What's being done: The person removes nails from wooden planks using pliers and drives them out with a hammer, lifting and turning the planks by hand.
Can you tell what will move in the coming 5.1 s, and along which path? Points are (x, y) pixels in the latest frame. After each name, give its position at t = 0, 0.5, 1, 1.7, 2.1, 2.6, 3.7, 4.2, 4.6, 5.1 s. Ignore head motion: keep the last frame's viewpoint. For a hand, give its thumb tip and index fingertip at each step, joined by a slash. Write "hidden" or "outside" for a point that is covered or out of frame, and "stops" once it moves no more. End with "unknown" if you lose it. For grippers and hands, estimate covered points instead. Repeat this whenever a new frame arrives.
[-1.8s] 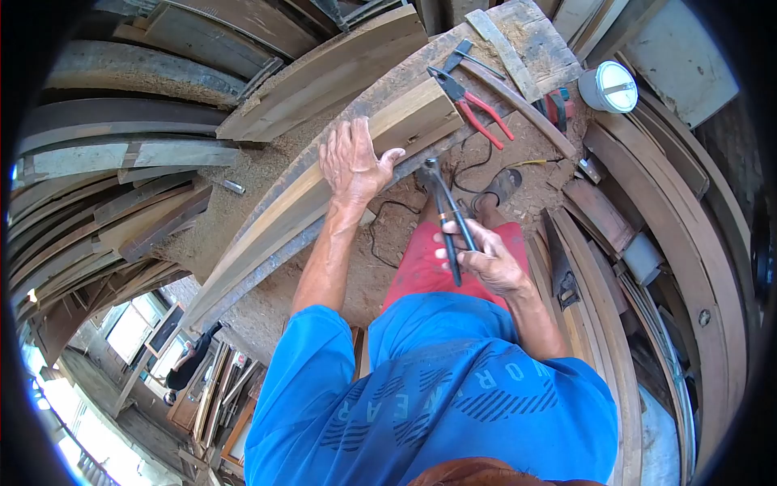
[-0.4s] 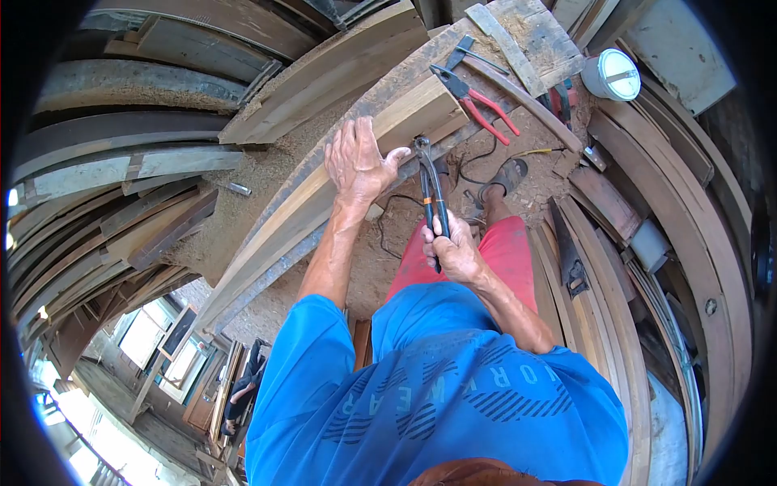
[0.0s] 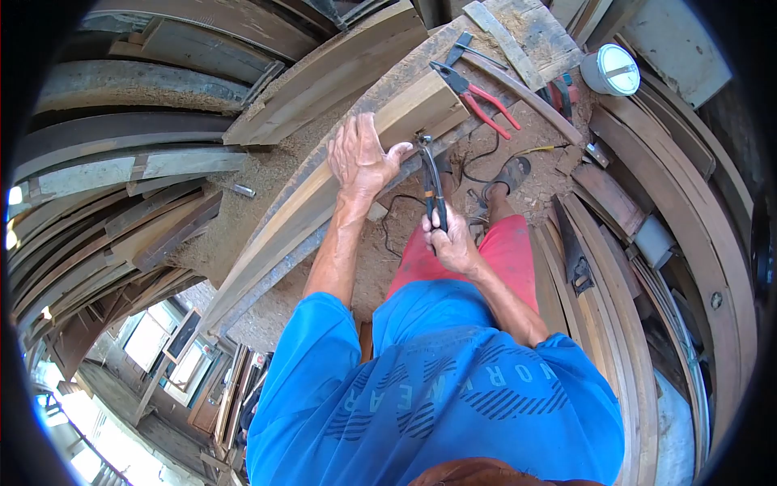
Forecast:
long wooden plank: (306, 202) (306, 202) (300, 197) (305, 199) (308, 163) stops
black-handled pincers: (432, 180) (444, 190) (423, 169) (494, 192) (441, 213) (406, 245) (371, 106) (393, 101) (458, 180) (519, 180)
left hand: (406, 151)/(372, 122) (406, 151)/(369, 121) (397, 137)/(363, 103) (396, 138)/(356, 105) (396, 191)/(405, 186) (340, 244)/(348, 240) (319, 257)/(320, 251) (259, 343)/(249, 340) (300, 348)/(291, 346) (357, 320)/(361, 317)
right hand: (434, 235)/(434, 224) (454, 225)/(449, 210) (428, 210)/(430, 201) (488, 243)/(490, 234) (468, 262)/(466, 250) (450, 268)/(441, 262) (399, 138)/(398, 115) (412, 134)/(416, 115) (483, 210)/(484, 191) (523, 200)/(537, 194)

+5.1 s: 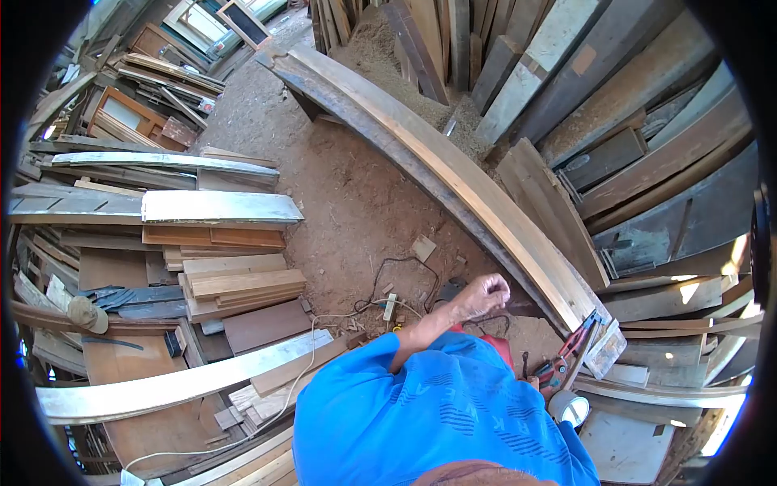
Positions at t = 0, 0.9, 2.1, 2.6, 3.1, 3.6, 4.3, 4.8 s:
black-handled pincers: (524, 367) (499, 356) (446, 376) (448, 400) (474, 396) (499, 391) stops
red-handled pliers: (575, 339) (575, 339) (575, 339) (575, 339) (575, 339) (569, 333) (503, 416) (505, 408)
left hand: (507, 295)/(506, 297) (453, 208)/(453, 198) (500, 266)/(530, 246) (499, 262)/(529, 244) (500, 263)/(529, 244) (501, 264)/(529, 244) (502, 266)/(527, 242) (508, 271)/(527, 243)
right hand: (516, 373)/(519, 380) (494, 350)/(494, 357) (471, 385)/(464, 382) (477, 411)/(468, 410) (561, 388)/(570, 392) (555, 350)/(565, 350) (501, 417)/(501, 427) (594, 338)/(594, 339)

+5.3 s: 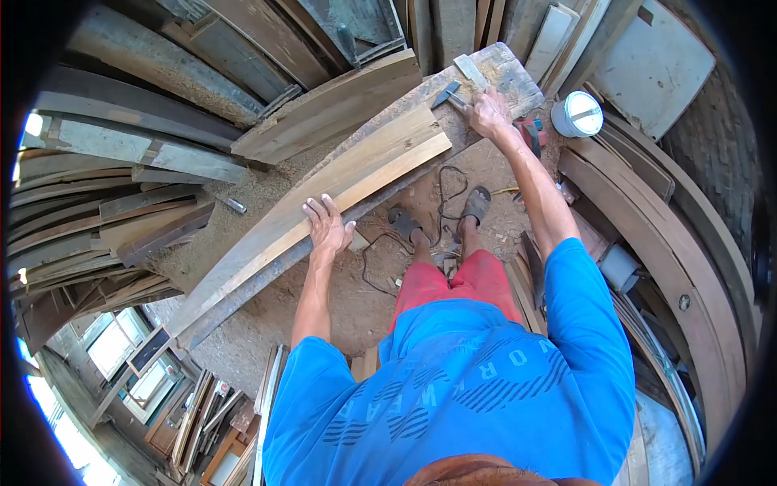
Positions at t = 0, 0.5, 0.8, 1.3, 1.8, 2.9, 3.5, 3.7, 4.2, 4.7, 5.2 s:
long wooden plank: (297, 219) (297, 219) (297, 219) (297, 219) (297, 219) (261, 254) (268, 291) (264, 292) (255, 292) (241, 269) (270, 245)
wooden-handled hammer: (461, 106) (461, 106) (461, 106) (490, 135) (485, 108) (494, 128) stops
thin metal hand tool: (471, 106) (553, 203) (536, 242) hidden hidden hidden hidden hidden hidden hidden hidden
left hand: (351, 225)/(322, 196) (348, 226)/(321, 196) (349, 227)/(322, 196) (351, 226)/(323, 195) (353, 227)/(323, 195) (425, 257)/(406, 242) (358, 246)/(365, 236) (358, 245)/(368, 240) (346, 236)/(353, 230) (329, 187)/(349, 229) (320, 190)/(336, 197)
right hand: (467, 108)/(476, 105) (543, 214)/(544, 220) (539, 247)/(541, 249) (527, 178)/(540, 170) (500, 147)/(510, 139) (414, 126)/(412, 101) (450, 210)/(448, 173) (442, 259)/(420, 223) (438, 222)/(404, 194) (420, 190)/(408, 161) (416, 188)/(413, 160)

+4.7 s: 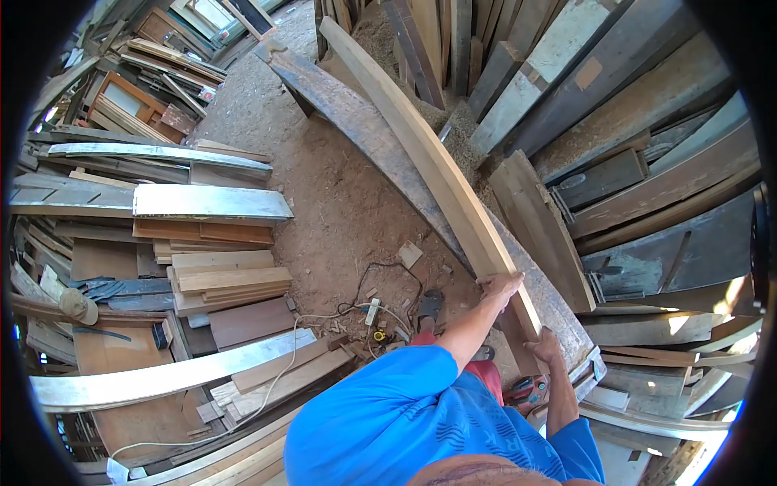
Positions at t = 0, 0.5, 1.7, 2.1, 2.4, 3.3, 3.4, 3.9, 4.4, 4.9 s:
long wooden plank: (447, 182) (460, 212) (430, 216) (429, 226) (427, 224) (421, 208) (419, 214) (418, 231) (432, 242) (466, 233)
left hand: (522, 273)/(478, 284) (524, 269)/(505, 272) (482, 294)/(482, 287) (476, 289)/(472, 286) (479, 290)/(466, 285) (423, 210)/(420, 221) (420, 211)/(416, 221) (433, 253)/(432, 254) (427, 229)/(432, 232) (432, 237)/(423, 240)
right hand: (526, 346)/(541, 331) (526, 342)/(539, 333) (493, 373)/(516, 346) (495, 369)/(518, 341) (497, 370)/(518, 342) (524, 364)/(514, 366) (522, 364)/(514, 367) (546, 390)/(532, 398) (541, 378)/(552, 374) (557, 337)/(565, 339)

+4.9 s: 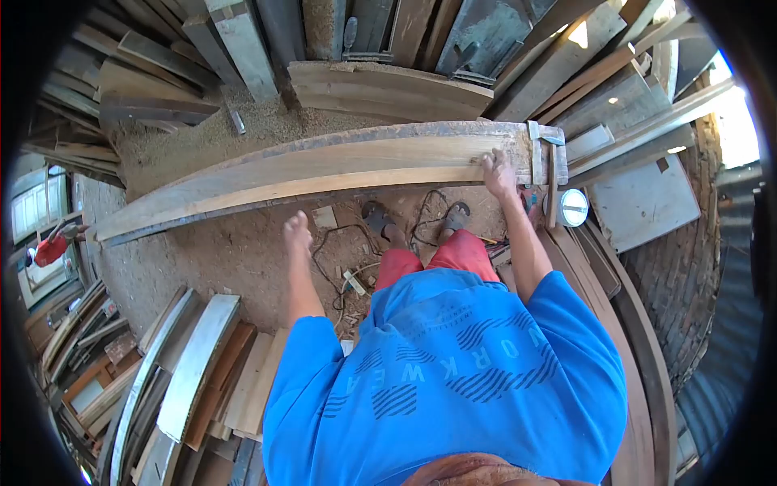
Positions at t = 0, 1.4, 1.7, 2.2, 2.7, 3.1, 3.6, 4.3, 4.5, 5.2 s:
long wooden plank: (322, 173) (221, 195) (206, 201) (169, 213) (151, 211) (136, 221) (127, 228) (115, 235) (117, 234) (131, 232)
left hand: (301, 212)/(300, 220) (340, 274)/(348, 277) (208, 277)/(216, 259) (100, 433)/(99, 422) (204, 322)/(207, 320) (163, 296)/(166, 295) (136, 257)/(141, 259) (111, 242)/(115, 246) (116, 241)/(121, 244) (122, 245)/(132, 240)
right hand: (483, 158)/(493, 150) (403, 189)/(419, 169) (322, 163)/(325, 142) (234, 209)/(220, 175) (200, 195)/(199, 163) (145, 219)/(142, 195) (140, 229)/(140, 206) (126, 244)/(116, 221) (125, 245)/(116, 222) (145, 222)/(147, 202)

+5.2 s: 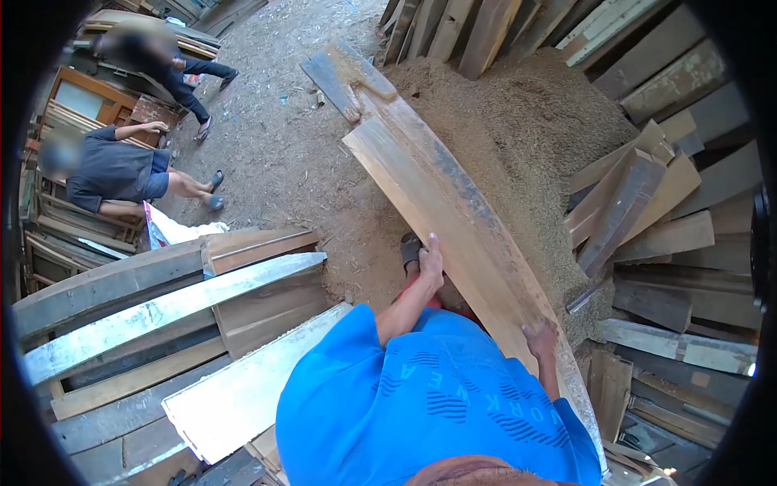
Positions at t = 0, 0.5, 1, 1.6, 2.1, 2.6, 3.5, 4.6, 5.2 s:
long wooden plank: (467, 255) (472, 270) (421, 237) (404, 157) (393, 159) (393, 166) (425, 195) hidden hidden
left hand: (431, 233)/(436, 240) (424, 236)/(439, 245) (389, 211)/(402, 216) (375, 148)/(376, 137) (382, 183)/(371, 170) (223, 29)/(201, 20) (358, 271)/(416, 187) unknown
right hand: (524, 329)/(546, 317) (532, 365)/(551, 353) (503, 359)/(517, 353) (473, 326)/(482, 321) (465, 282)/(465, 294) (452, 300)/(461, 312) (426, 397)/(485, 351) outside outside

